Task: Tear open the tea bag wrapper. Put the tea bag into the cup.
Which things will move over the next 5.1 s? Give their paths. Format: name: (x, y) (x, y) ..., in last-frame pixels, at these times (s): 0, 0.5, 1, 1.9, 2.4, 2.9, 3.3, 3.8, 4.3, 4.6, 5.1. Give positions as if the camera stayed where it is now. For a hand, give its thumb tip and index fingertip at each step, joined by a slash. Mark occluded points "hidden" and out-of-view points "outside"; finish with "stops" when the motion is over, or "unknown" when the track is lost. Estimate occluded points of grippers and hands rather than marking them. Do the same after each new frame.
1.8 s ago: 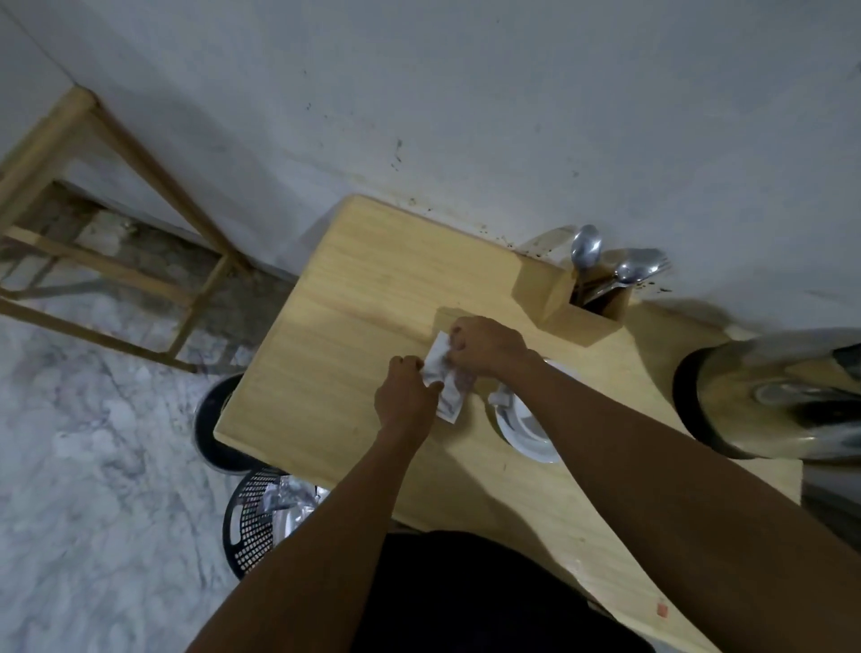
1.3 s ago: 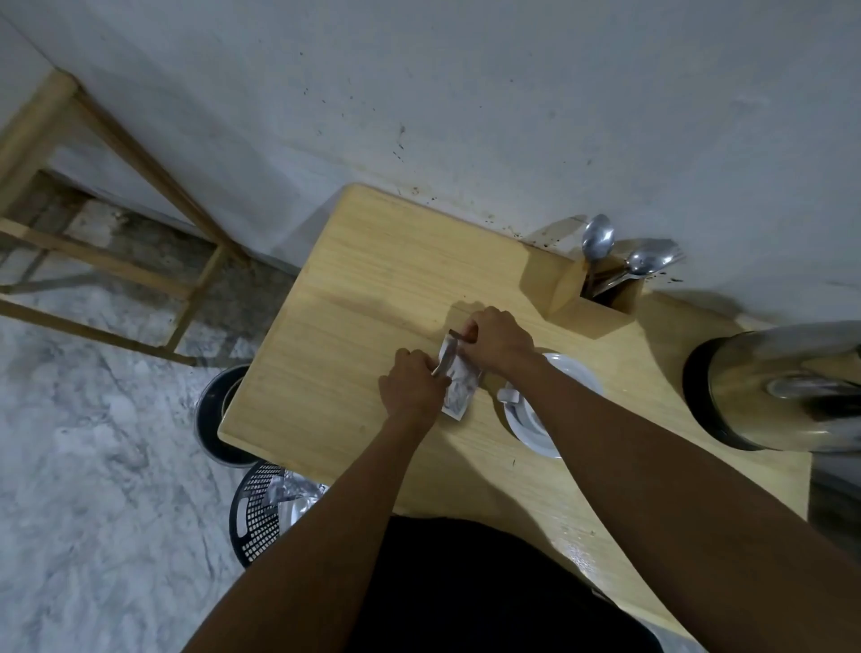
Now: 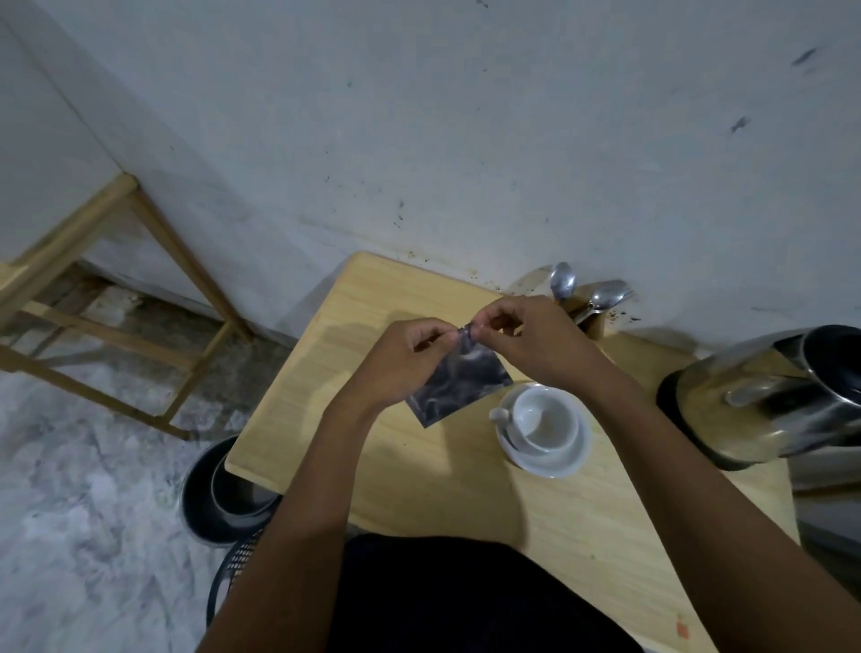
silver foil tea wrapper: (457, 377) (467, 365) (473, 353) (473, 348) (475, 352) (470, 347) (471, 341) (438, 336) (423, 366) (428, 367) (535, 392)
narrow foil strip: hidden hidden hidden hidden hidden hidden hidden (533, 349) (472, 396) stops
left hand: (453, 334)/(465, 346) (464, 317)/(477, 328) (470, 302)/(482, 313) (467, 288)/(484, 304) (472, 286)/(488, 303) (471, 287)/(488, 299) (468, 292)/(486, 297) (426, 292)/(441, 293) (411, 328)/(423, 332) (419, 326)/(431, 334) (517, 369)/(521, 377)
right hand: (474, 327)/(471, 330) (479, 312)/(480, 315) (481, 300)/(482, 302) (479, 302)/(480, 294) (496, 298)/(491, 299) (488, 296)/(488, 298) (502, 292)/(496, 296) (556, 336)/(554, 333) (474, 358)/(471, 359) (494, 337)/(481, 337) (565, 396)/(556, 390)

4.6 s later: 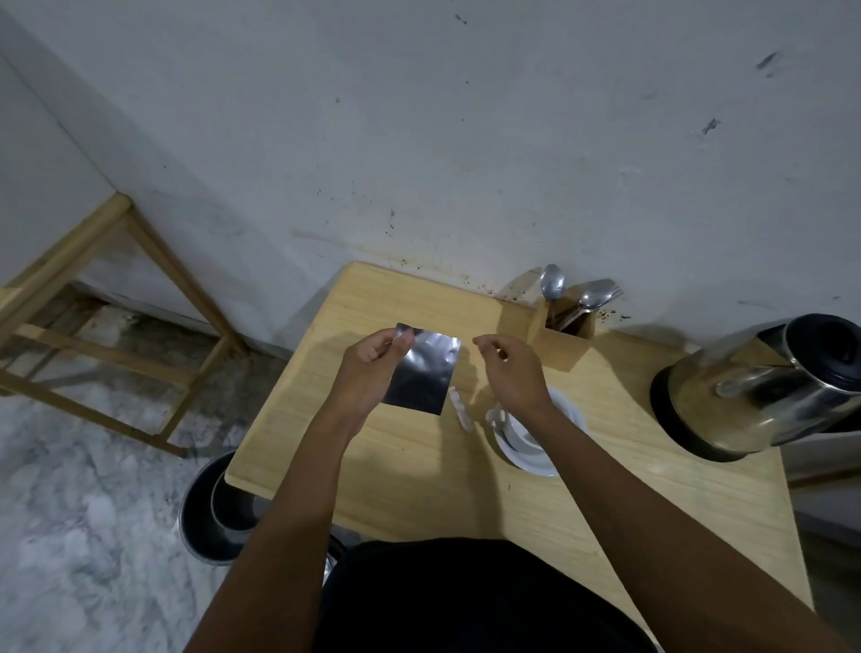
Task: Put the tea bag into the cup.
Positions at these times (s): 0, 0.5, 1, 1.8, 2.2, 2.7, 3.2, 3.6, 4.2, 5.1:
silver foil tea wrapper: (422, 370) (527, 390) (603, 413) (581, 416) (582, 410) (569, 402) (575, 393) (568, 393) (568, 394) (568, 384)
left hand: (411, 330)/(424, 338) (508, 368)/(512, 376) (553, 388)/(549, 390) (503, 419)/(511, 412) (512, 421)/(520, 411) (527, 406)/(525, 377) (538, 389)/(542, 387) (533, 390)/(537, 390) (535, 393)/(538, 397) (543, 390)/(548, 393)
right hand: (486, 339)/(474, 340) (555, 393)/(547, 387) (622, 441)/(611, 441) (611, 421)/(613, 413) (606, 406)/(609, 400) (594, 393)/(591, 394) (604, 400)/(603, 397) (599, 396)/(598, 393) (591, 398)/(590, 383) (585, 396)/(589, 395)

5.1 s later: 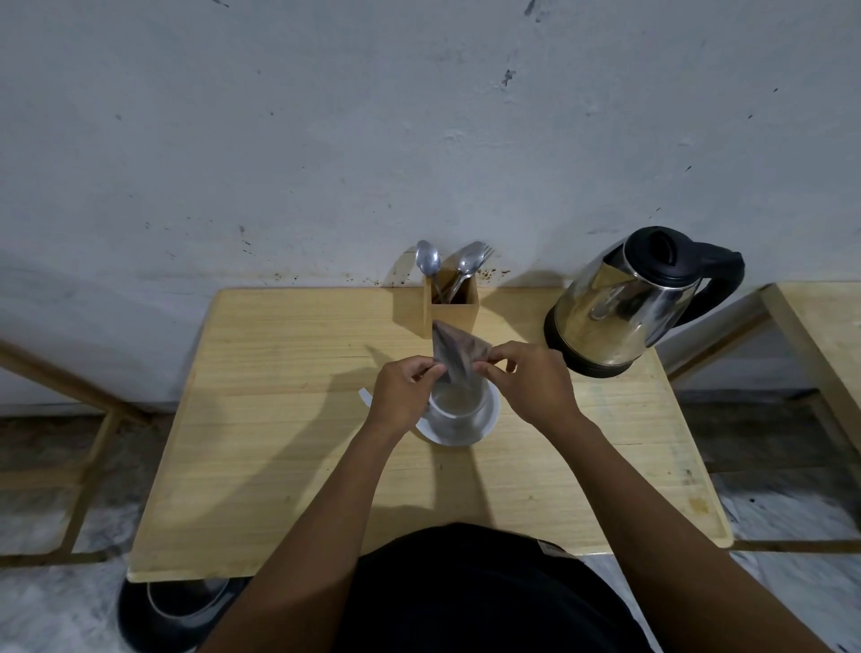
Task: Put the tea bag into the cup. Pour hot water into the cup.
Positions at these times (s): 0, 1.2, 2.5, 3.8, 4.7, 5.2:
silver foil tea wrapper: (459, 354) (458, 360) (464, 361) (363, 382) stops
left hand: (439, 368)/(445, 368) (450, 361)/(447, 372) (463, 367)/(445, 380) (373, 388)/(334, 370) (413, 389)/(412, 386) (424, 391)/(427, 396)
right hand: (475, 361)/(480, 359) (470, 362)/(475, 362) (474, 358)/(478, 354) (435, 405)/(457, 368) (486, 375)/(501, 349) (692, 273)/(712, 257)

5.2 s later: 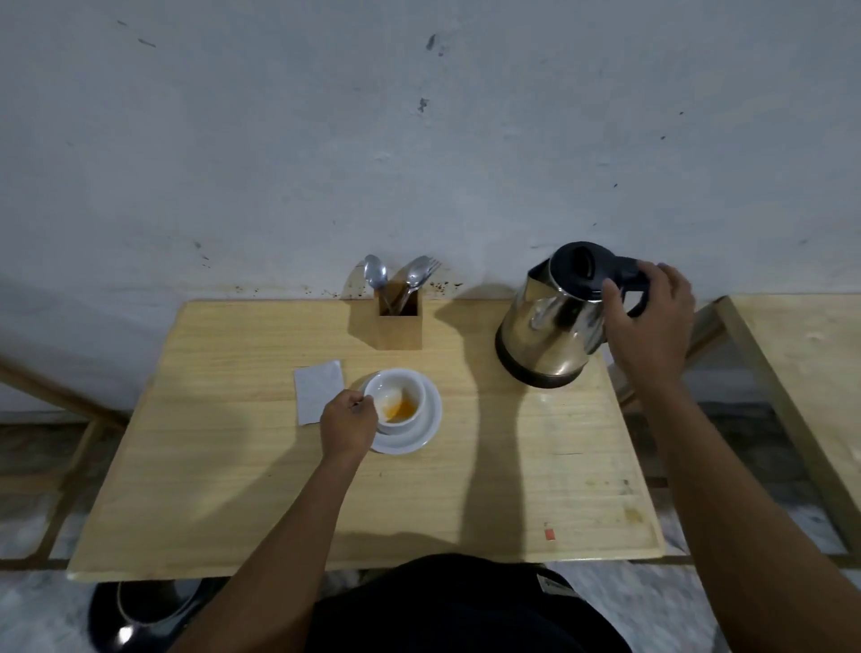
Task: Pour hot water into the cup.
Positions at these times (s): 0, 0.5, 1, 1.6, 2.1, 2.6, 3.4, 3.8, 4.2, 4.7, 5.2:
steel electric kettle with black handle: (556, 315) (563, 316) (564, 316) (544, 306) (502, 347) (499, 354) (508, 340) (517, 339) (521, 337) stops
right hand: (608, 284)/(632, 269) (618, 259)/(620, 275) (622, 258)/(644, 297) (578, 242)/(623, 272) (460, 289)/(532, 283) (426, 311)/(489, 288) (426, 300)/(489, 265) (433, 298)/(497, 266) (434, 294)/(496, 260) stops

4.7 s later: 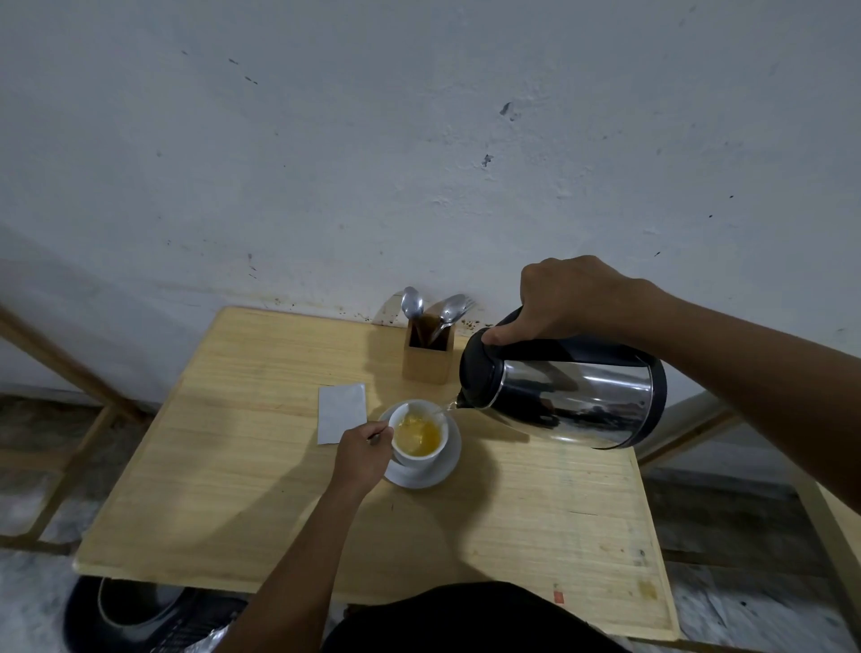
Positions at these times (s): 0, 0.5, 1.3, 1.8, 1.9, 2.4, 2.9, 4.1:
steel electric kettle with black handle: (561, 385) (563, 387) (544, 392) (582, 363) (586, 359) (579, 368) stops
right hand: (482, 335)/(546, 310) (482, 336)/(546, 308) (559, 325)/(622, 346) (661, 306)/(676, 353) (668, 306)/(679, 351) (670, 321)/(674, 365) (667, 318)/(670, 359) (491, 340)/(484, 338)

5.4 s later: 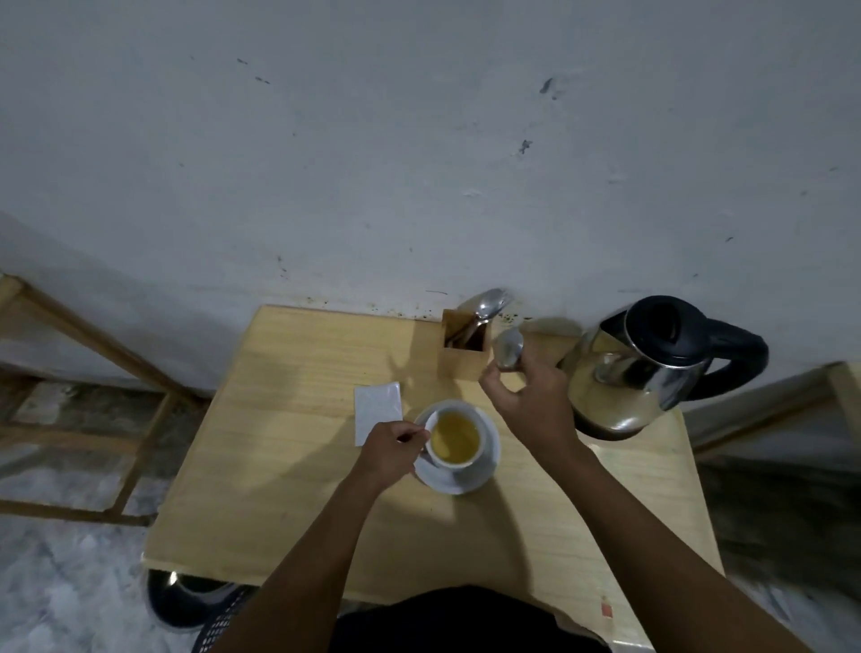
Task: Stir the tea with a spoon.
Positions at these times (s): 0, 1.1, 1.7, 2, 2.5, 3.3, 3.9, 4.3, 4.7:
metal spoon: (509, 353) (482, 451) (465, 431) (455, 437) (457, 440) (459, 432) (474, 443) (487, 443) (491, 446)
right hand: (493, 369)/(502, 374) (508, 454)/(506, 444) (480, 418)/(487, 419) (467, 427)/(475, 425) (464, 431)/(478, 425) (476, 413)/(483, 413) (496, 452)/(496, 448) (508, 474)/(507, 468) (512, 477)/(508, 470)

